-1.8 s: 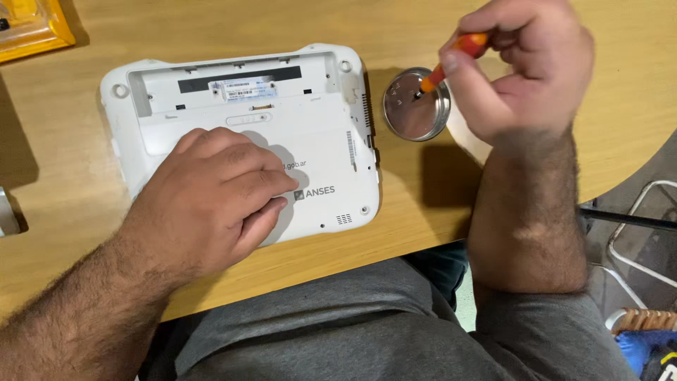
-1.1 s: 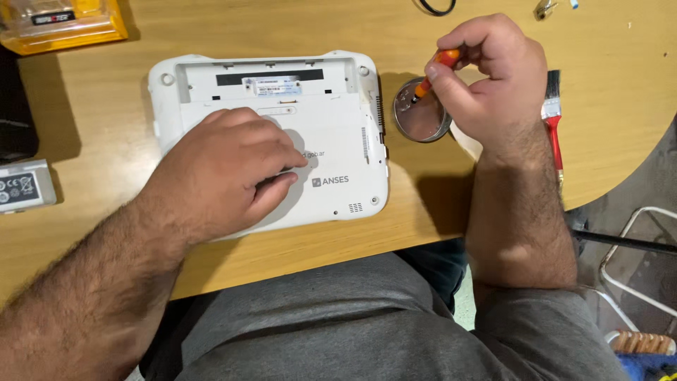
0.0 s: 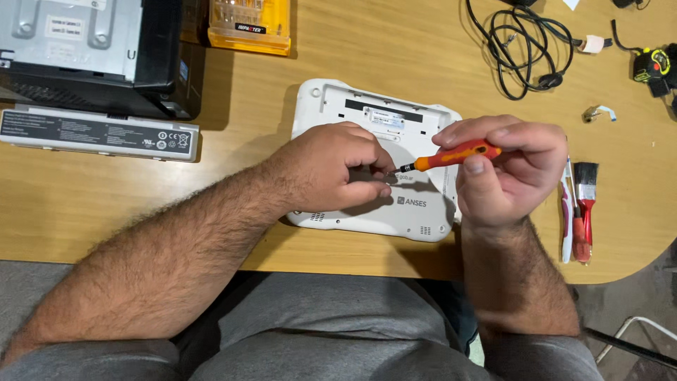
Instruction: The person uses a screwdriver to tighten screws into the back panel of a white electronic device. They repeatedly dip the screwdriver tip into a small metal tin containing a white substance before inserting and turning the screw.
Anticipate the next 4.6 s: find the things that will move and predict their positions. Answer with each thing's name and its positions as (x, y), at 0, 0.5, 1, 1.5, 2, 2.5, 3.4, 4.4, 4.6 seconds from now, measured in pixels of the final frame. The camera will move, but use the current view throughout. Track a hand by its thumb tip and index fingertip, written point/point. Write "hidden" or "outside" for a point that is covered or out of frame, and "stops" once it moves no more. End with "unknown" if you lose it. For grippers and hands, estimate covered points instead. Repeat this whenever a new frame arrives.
red and orange screwdriver: (444, 159) (443, 167) (431, 176) (424, 174) (418, 185) (365, 219) (364, 220) (370, 220) (364, 220)
tiny metal screw: (385, 175) (386, 173) (384, 179) (382, 175) (372, 188) (334, 216) (335, 210) (335, 206) (331, 205)
left hand: (387, 193)/(387, 175) (385, 181)/(385, 184) (383, 186)/(385, 187) (385, 183)/(378, 178) (379, 142)/(383, 138) (347, 113)/(346, 115) (348, 124)/(348, 122) stops
right hand: (473, 158)/(504, 139) (466, 172)/(497, 157) (440, 189)/(470, 168) (434, 186)/(463, 163) (431, 198)/(454, 174) (370, 235)/(375, 220) (376, 242)/(381, 226) (384, 247)/(390, 226) (375, 244)/(382, 226)

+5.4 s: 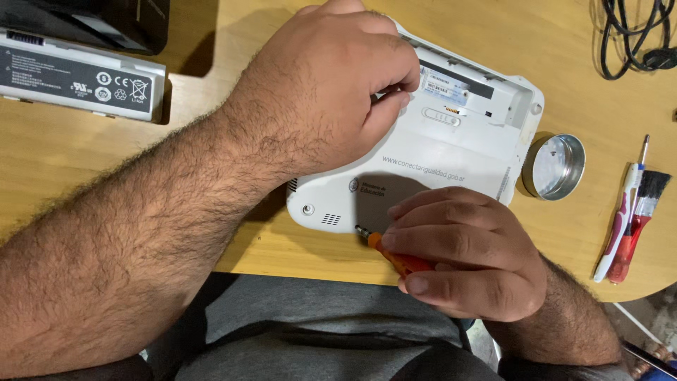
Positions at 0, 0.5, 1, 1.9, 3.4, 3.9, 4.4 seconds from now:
right hand: (412, 289)/(418, 284) (390, 262)/(390, 267) (392, 279)/(397, 278) (387, 293)/(394, 287) (379, 290)/(407, 271) (383, 275)/(408, 289) (379, 294)/(410, 269)

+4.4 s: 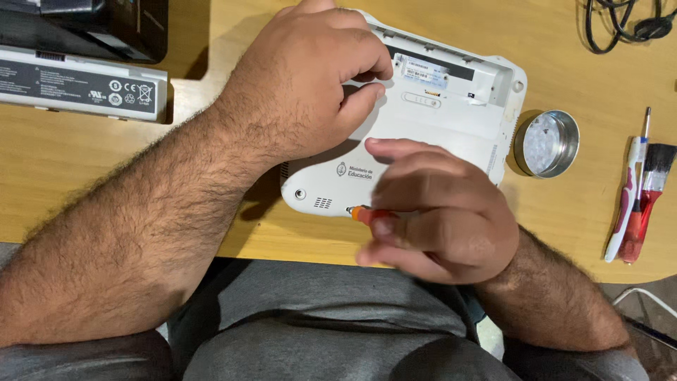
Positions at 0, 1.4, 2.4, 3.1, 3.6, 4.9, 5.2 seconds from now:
red and orange screwdriver: (372, 218) (369, 220) (367, 224) (362, 229) (366, 220) (374, 221) (365, 232)
left hand: (379, 92)/(378, 81) (378, 93)/(378, 82) (379, 91)/(377, 82) (376, 90)/(378, 82) (369, 16)/(386, 30) (364, 8)/(378, 4) (368, 15)/(379, 18)
right hand: (359, 261)/(384, 235) (352, 253)/(378, 232) (345, 264)/(363, 248) (352, 259)/(366, 251) (351, 251)/(371, 231) (351, 249)/(382, 237) (372, 259)/(368, 246)

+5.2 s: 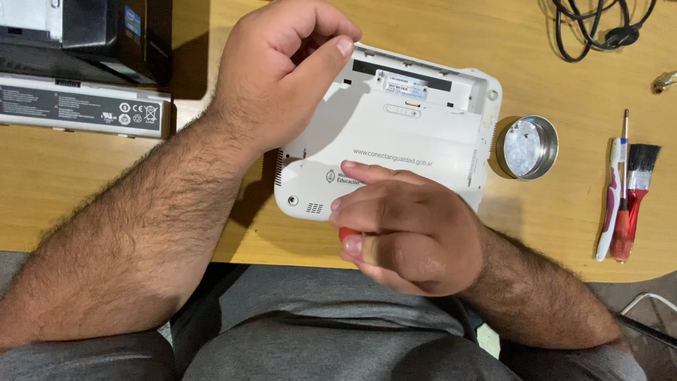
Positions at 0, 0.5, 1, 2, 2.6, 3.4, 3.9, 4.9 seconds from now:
red and orange screwdriver: (347, 233) (349, 231) (347, 230) (350, 231) (346, 233) outside outside (606, 97)
white netbook: (386, 131) (386, 131) (386, 131) (386, 131) (389, 135) (381, 172) (379, 186) (391, 194)
left hand: (344, 41)/(354, 43) (350, 51)/(355, 52) (361, 76)/(360, 67) (359, 85)/(363, 77) (375, 135)/(389, 105) (378, 190)/(395, 141) (375, 176)/(387, 140) (408, 156)/(426, 115)
right hand: (353, 257)/(350, 246) (341, 249)/(346, 243) (333, 249)/(351, 242) (339, 252)/(355, 246) (334, 253)/(346, 245) outside outside (609, 88)/(615, 78)

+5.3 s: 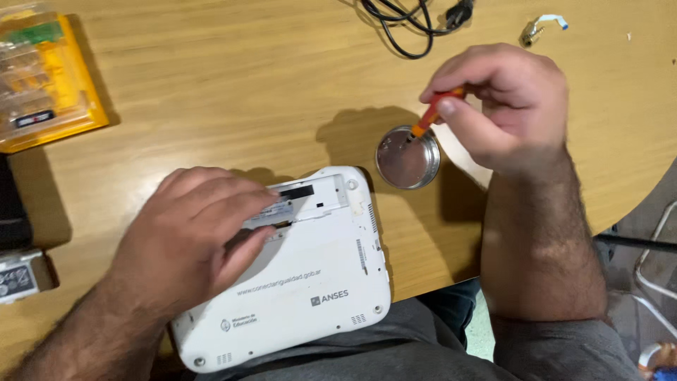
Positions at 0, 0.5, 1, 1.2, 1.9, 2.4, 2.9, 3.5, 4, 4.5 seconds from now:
red and orange screwdriver: (434, 112) (359, 229) (346, 238) (345, 241) (326, 264) (345, 244) (351, 188) (350, 189) (345, 190) (342, 191)
white netbook: (277, 270) (267, 269) (267, 269) (267, 269) (267, 269) (267, 269) (266, 268) (264, 269) (258, 270) (258, 270)
tiny metal screw: hidden (296, 254) (293, 254) (290, 257) (286, 262) (289, 248) (318, 198) stops
left hand: (272, 232)/(274, 201) (308, 267)/(309, 226) (301, 252)/(303, 254) (302, 256)/(302, 256) (301, 257)/(301, 256) (306, 270)/(307, 222) (219, 193)/(244, 176) (214, 195)/(247, 179) (216, 194)/(247, 180) (204, 189)/(234, 181)
right hand: (436, 97)/(441, 86) (406, 220)/(402, 212) (386, 238)/(387, 227) (388, 245)/(390, 231) (352, 278)/(345, 271) (373, 257)/(379, 252) (369, 187)/(370, 179) (366, 192)/(368, 184) (359, 193)/(355, 186) (356, 194)/(351, 187)

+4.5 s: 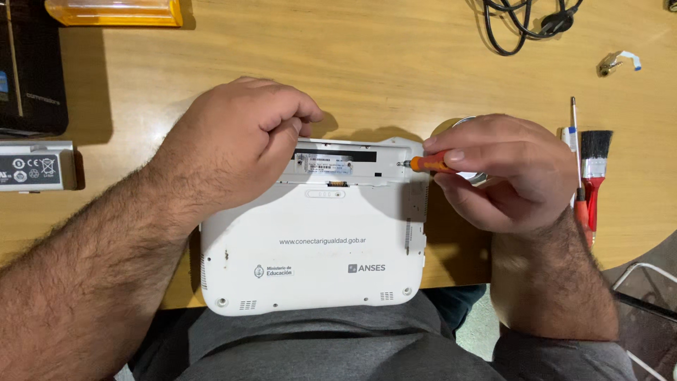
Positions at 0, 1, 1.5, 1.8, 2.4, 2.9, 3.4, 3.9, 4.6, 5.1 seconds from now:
red and orange screwdriver: (432, 163) (443, 155) (438, 159) (429, 163) (431, 158) (433, 162) (442, 162) (434, 158) (438, 160) (439, 160)
left hand: (283, 125)/(312, 125) (292, 130)/(315, 125) (296, 129)/(318, 123) (294, 130)/(319, 124) (298, 129)/(320, 125) (298, 129)/(322, 126) (296, 132)/(316, 127) (296, 133)/(316, 128) (272, 72)/(302, 75) (237, 34)/(260, 31)
right hand: (441, 171)/(450, 160) (455, 162)/(481, 156) (446, 169)/(466, 162) (448, 168)/(453, 165) (455, 163)/(451, 142) (427, 180)/(458, 167) (457, 161)/(473, 167) (437, 164)/(448, 159) (450, 166)/(462, 160) (450, 169)/(473, 167)

